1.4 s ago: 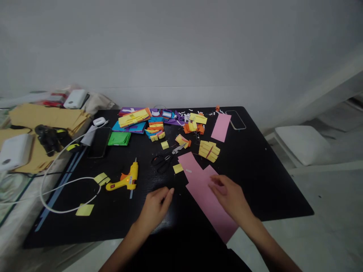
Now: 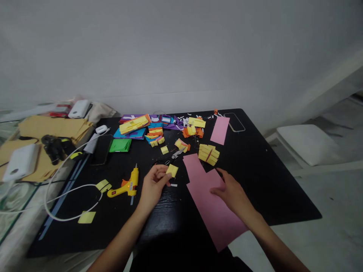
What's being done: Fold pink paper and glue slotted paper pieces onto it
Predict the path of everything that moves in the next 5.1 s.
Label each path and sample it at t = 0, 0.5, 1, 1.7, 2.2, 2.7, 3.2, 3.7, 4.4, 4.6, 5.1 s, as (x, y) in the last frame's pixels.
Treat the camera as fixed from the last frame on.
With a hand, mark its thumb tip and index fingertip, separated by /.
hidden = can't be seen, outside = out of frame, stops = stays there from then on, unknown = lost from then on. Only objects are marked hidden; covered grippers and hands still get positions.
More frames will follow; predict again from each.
large pink paper sheet: (216, 209) (209, 208) (184, 170) (170, 154) (162, 173) (162, 168) (161, 167) (162, 165) (162, 161) (162, 159) (162, 156)
long folded pink paper strip: (196, 172) (201, 182) stops
small yellow paper piece: (172, 171) (156, 150) (156, 150) hidden hidden hidden hidden hidden hidden hidden hidden
left hand: (171, 172)/(168, 169) (170, 170)/(170, 167) (166, 158)/(179, 152) (167, 138)/(178, 131) (177, 143)/(179, 141) (178, 143)/(178, 142) (175, 141)/(178, 142) (173, 142)/(175, 148) (174, 144)/(175, 150) stops
right hand: (213, 187)/(215, 169) (208, 182)/(218, 191) (191, 150)/(191, 152) (178, 138)/(184, 128) (179, 142)/(176, 142) (177, 143)/(181, 142) (177, 141)/(178, 144) (179, 144)/(178, 137) (177, 143)/(179, 141) (177, 146)/(179, 143) (176, 147)/(178, 144)

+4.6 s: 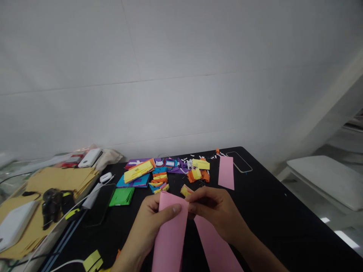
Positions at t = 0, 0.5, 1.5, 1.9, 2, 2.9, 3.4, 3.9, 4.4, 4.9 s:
large pink paper sheet: (170, 236) (171, 231) (176, 220) (180, 218) (180, 218) (175, 195) (195, 215) (200, 234) (201, 237) (204, 240)
left hand: (182, 205)/(182, 210) (182, 206)/(182, 212) (167, 190)/(169, 204) (173, 192)/(173, 204) (174, 192)/(172, 205) (154, 184)/(154, 186) (179, 198)/(176, 203) (186, 208)/(183, 211) (184, 209)/(182, 197) (184, 213)/(182, 204)
right hand: (184, 209)/(186, 203) (184, 211)/(186, 205) (185, 195)/(187, 204) (189, 191)/(191, 200) (190, 190)/(192, 199) (205, 184)/(207, 190) (184, 198)/(184, 192) (184, 200)/(187, 193) (186, 202)/(188, 193) (186, 209)/(189, 193)

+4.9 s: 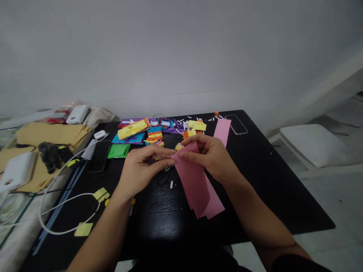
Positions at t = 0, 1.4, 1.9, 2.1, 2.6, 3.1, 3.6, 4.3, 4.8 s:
large pink paper sheet: (192, 181) (192, 216) (180, 211) (181, 213) (179, 211) (181, 211) (183, 210) (180, 211) (176, 211)
left hand: (176, 161)/(174, 154) (175, 186)/(173, 192) (155, 196)/(154, 202) (160, 204)/(159, 197) (167, 219)/(178, 202) (168, 219)/(177, 203) (169, 215)/(172, 200) (156, 217)/(157, 200) (156, 217)/(156, 200)
right hand: (178, 157)/(182, 145) (170, 195)/(176, 198) (208, 197)/(210, 201) (199, 207)/(193, 205) (192, 222)/(177, 212) (204, 222)/(191, 206) (207, 222)/(194, 208) (163, 200)/(166, 203) (188, 197)/(191, 204)

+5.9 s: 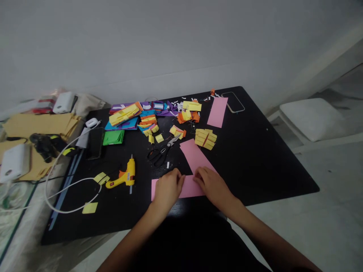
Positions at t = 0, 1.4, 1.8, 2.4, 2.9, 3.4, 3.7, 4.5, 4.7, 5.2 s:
large pink paper sheet: (183, 187) (182, 186) (181, 187) (181, 183) (184, 184) (177, 192) (176, 183) (181, 180) (180, 180) (178, 177)
left hand: (182, 176)/(180, 180) (172, 197)/(173, 184) (172, 197)/(173, 184) (166, 191)/(171, 190) (169, 191)/(166, 198) (160, 181)/(157, 173) (155, 178)/(148, 170) (162, 185)/(162, 178) (162, 186)/(162, 178) (154, 181)/(156, 179)
right hand: (196, 177)/(195, 179) (196, 197)/(189, 184) (195, 197)/(189, 184) (190, 187)/(188, 174) (190, 184)/(189, 166) (192, 173)/(195, 173) (194, 169)/(197, 157) (195, 178)/(195, 171) (195, 177)/(195, 170) (196, 173)/(197, 170)

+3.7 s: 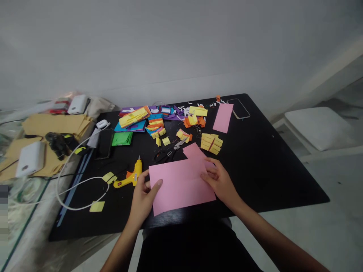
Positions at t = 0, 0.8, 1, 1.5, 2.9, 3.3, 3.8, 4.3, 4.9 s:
large pink paper sheet: (181, 185) (187, 182) (186, 183) (185, 179) (178, 187) (188, 202) (183, 189) (177, 196) (170, 200)
left hand: (161, 180)/(154, 172) (169, 187)/(168, 180) (169, 188)/(168, 180) (162, 182)/(163, 181) (159, 179)/(158, 183) (171, 186)/(170, 190) (165, 177)/(162, 174) (173, 178)/(168, 174) (167, 174)/(174, 178)
right hand: (200, 172)/(202, 160) (201, 181)/(201, 174) (201, 180)/(201, 174) (203, 176)/(202, 173) (200, 170)/(202, 176) (192, 190)/(194, 192) (181, 182)/(183, 179) (183, 171)/(186, 175) (180, 172)/(183, 175)

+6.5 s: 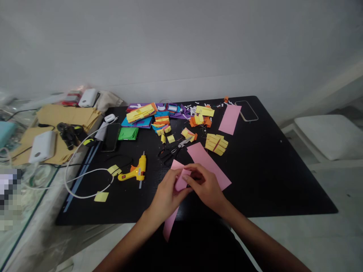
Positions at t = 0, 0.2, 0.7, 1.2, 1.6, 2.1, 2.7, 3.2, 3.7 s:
large pink paper sheet: (176, 193) (175, 190) (178, 193) (184, 181) (185, 182) (186, 182) (187, 181) (187, 181) (187, 184)
left hand: (189, 186)/(186, 172) (184, 191)/(180, 176) (185, 196)/(187, 189) (166, 185)/(174, 181) (161, 189)/(171, 185) (178, 189)/(183, 185) (185, 190)/(195, 185) (187, 192)/(197, 188) (190, 195)/(195, 192)
right hand: (183, 176)/(183, 168) (190, 171)/(191, 172) (192, 181)/(191, 182) (207, 180)/(199, 183) (211, 187)/(199, 186) (207, 193)/(199, 191) (208, 193)/(199, 191) (209, 192)/(200, 191) (206, 184)/(204, 185)

